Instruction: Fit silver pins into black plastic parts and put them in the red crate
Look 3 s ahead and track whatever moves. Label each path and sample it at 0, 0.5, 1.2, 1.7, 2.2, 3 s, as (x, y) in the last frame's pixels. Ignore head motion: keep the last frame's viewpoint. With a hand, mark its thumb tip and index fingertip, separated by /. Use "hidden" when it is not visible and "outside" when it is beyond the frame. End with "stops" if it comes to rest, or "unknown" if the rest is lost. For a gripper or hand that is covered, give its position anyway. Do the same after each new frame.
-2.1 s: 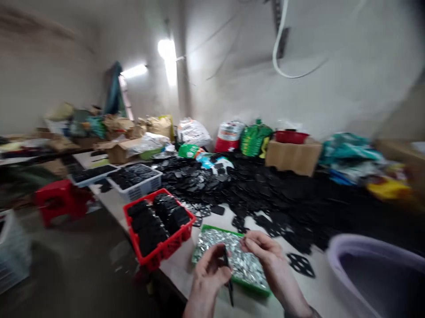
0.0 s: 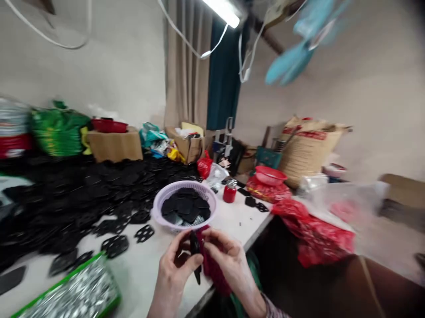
black hinged plastic part: (195, 254) (175, 279) (144, 306) outside outside outside
left hand: (199, 251)/(191, 233) (181, 275)/(170, 249) (157, 301)/(138, 275) (141, 313)/(126, 287) outside outside
right hand: (205, 244)/(201, 237) (183, 260)/(179, 250) (166, 282)/(150, 259) (134, 301)/(127, 286) outside outside

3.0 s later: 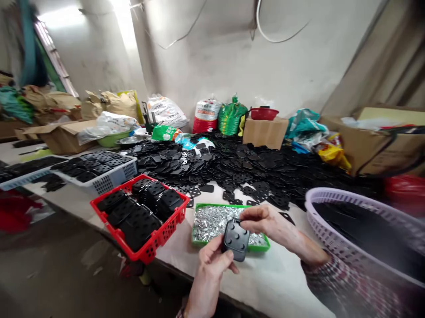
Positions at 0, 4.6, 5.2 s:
left hand: (231, 247)/(231, 234) (299, 290)/(295, 295) (288, 286)/(285, 277)
right hand: (240, 227)/(241, 230) (358, 233)/(362, 231) (389, 219)/(380, 221)

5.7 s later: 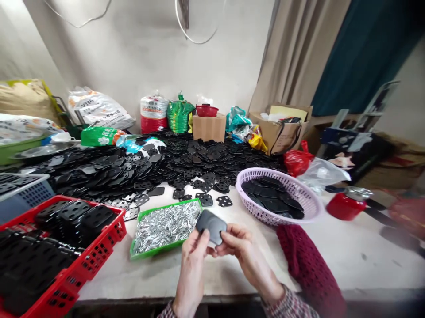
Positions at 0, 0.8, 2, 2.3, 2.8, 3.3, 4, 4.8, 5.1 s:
solid black plastic plate: (211, 226) (188, 252) (210, 259) (212, 257) (210, 262) (190, 258) (163, 253) (186, 249) (193, 247)
perforated black plastic plate: (224, 201) (221, 207) (215, 242) (211, 248) (209, 254) hidden hidden hidden hidden
left hand: (207, 231)/(209, 229) (184, 248)/(187, 238) (200, 245)/(203, 241) (211, 250)/(212, 240) (210, 252)/(208, 242) unknown
right hand: (221, 233)/(218, 240) (225, 211)/(224, 209) (226, 232)/(222, 237) (221, 241)/(216, 241) (216, 243)/(211, 241) (209, 227)/(202, 229) (187, 224)/(185, 231) (195, 231)/(191, 233) (203, 223)/(199, 220)

